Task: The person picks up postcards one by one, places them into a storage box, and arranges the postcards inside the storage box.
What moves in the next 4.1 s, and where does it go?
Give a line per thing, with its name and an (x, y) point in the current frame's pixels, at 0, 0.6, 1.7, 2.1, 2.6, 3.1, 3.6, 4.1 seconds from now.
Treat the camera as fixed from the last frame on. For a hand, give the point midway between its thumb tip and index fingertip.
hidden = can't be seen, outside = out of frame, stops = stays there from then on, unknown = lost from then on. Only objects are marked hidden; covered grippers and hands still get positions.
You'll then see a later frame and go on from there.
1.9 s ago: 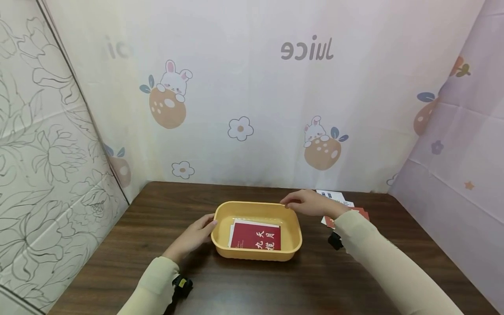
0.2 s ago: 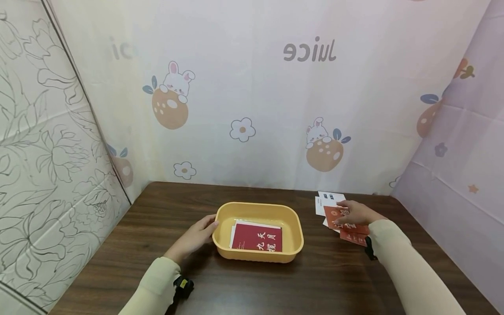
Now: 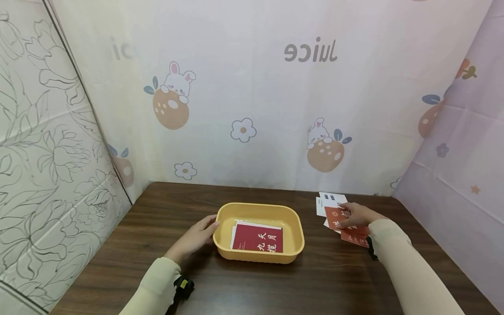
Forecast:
orange-red postcard with large white characters: (347, 220) (349, 219) (344, 214) (338, 211) (334, 207) (327, 206) (316, 206) (304, 208)
right hand: (348, 216) (348, 217) (353, 200) (350, 195) (345, 191) (338, 189) (324, 188) (311, 190)

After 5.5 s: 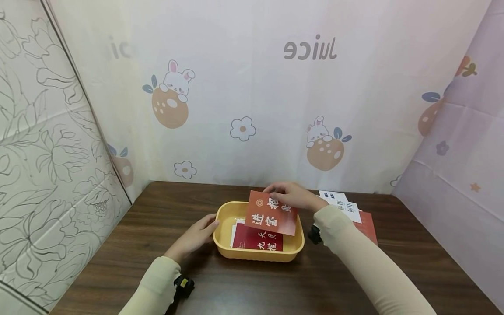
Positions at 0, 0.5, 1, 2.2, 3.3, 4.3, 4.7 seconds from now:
orange-red postcard with large white characters: (271, 213) (264, 221) (261, 227) (259, 233) stops
right hand: (274, 197) (266, 206) (263, 210) (263, 222) (262, 219) (294, 208) (310, 208)

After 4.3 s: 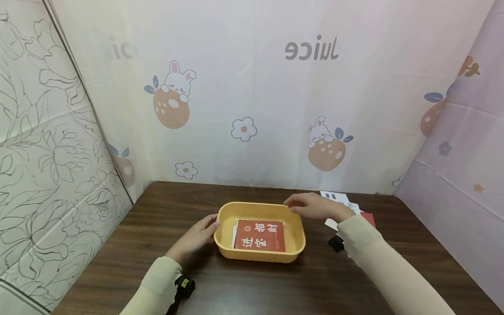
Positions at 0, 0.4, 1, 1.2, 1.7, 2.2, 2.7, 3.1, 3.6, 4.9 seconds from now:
red postcard with faint pattern: (368, 220) (368, 220) (368, 220) (368, 220) (368, 220) (368, 220) (368, 220) (368, 220) (368, 220) (349, 234)
right hand: (295, 209) (311, 208) (340, 210) (345, 210) (347, 209) stops

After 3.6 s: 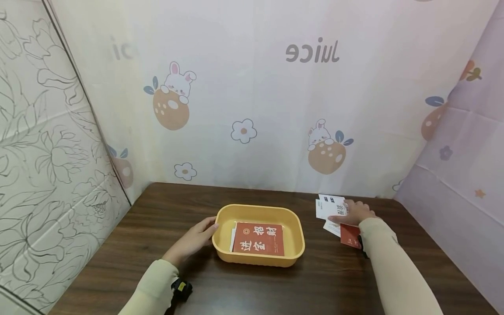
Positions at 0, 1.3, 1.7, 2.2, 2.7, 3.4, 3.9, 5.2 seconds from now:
white postcard with large black characters: (337, 211) (339, 215) (341, 214) (340, 212) (337, 212) (333, 210) (324, 209) (282, 225)
right hand: (347, 212) (348, 209) (356, 204) (356, 201) (354, 200) (348, 198) (339, 193) (291, 210)

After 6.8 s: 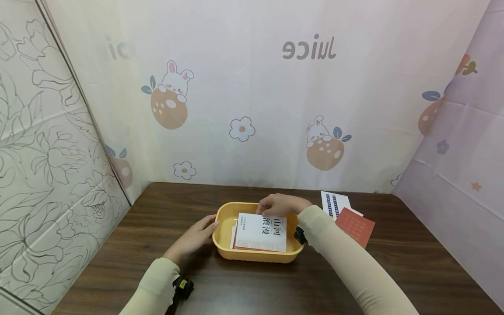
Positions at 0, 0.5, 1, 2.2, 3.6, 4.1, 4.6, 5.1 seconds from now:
right hand: (268, 217) (265, 218) (266, 219) (327, 211) (378, 236) (369, 235) (373, 235) (375, 233)

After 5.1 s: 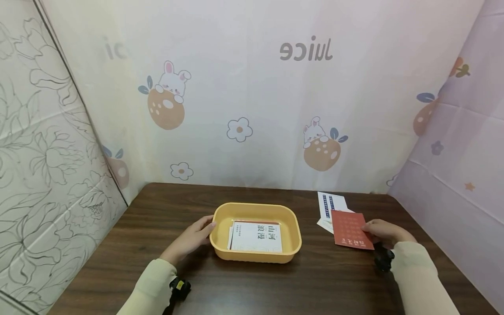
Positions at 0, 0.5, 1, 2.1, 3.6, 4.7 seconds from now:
red postcard with faint pattern: (352, 229) (352, 228) (352, 227) (331, 212) (270, 216) (256, 235)

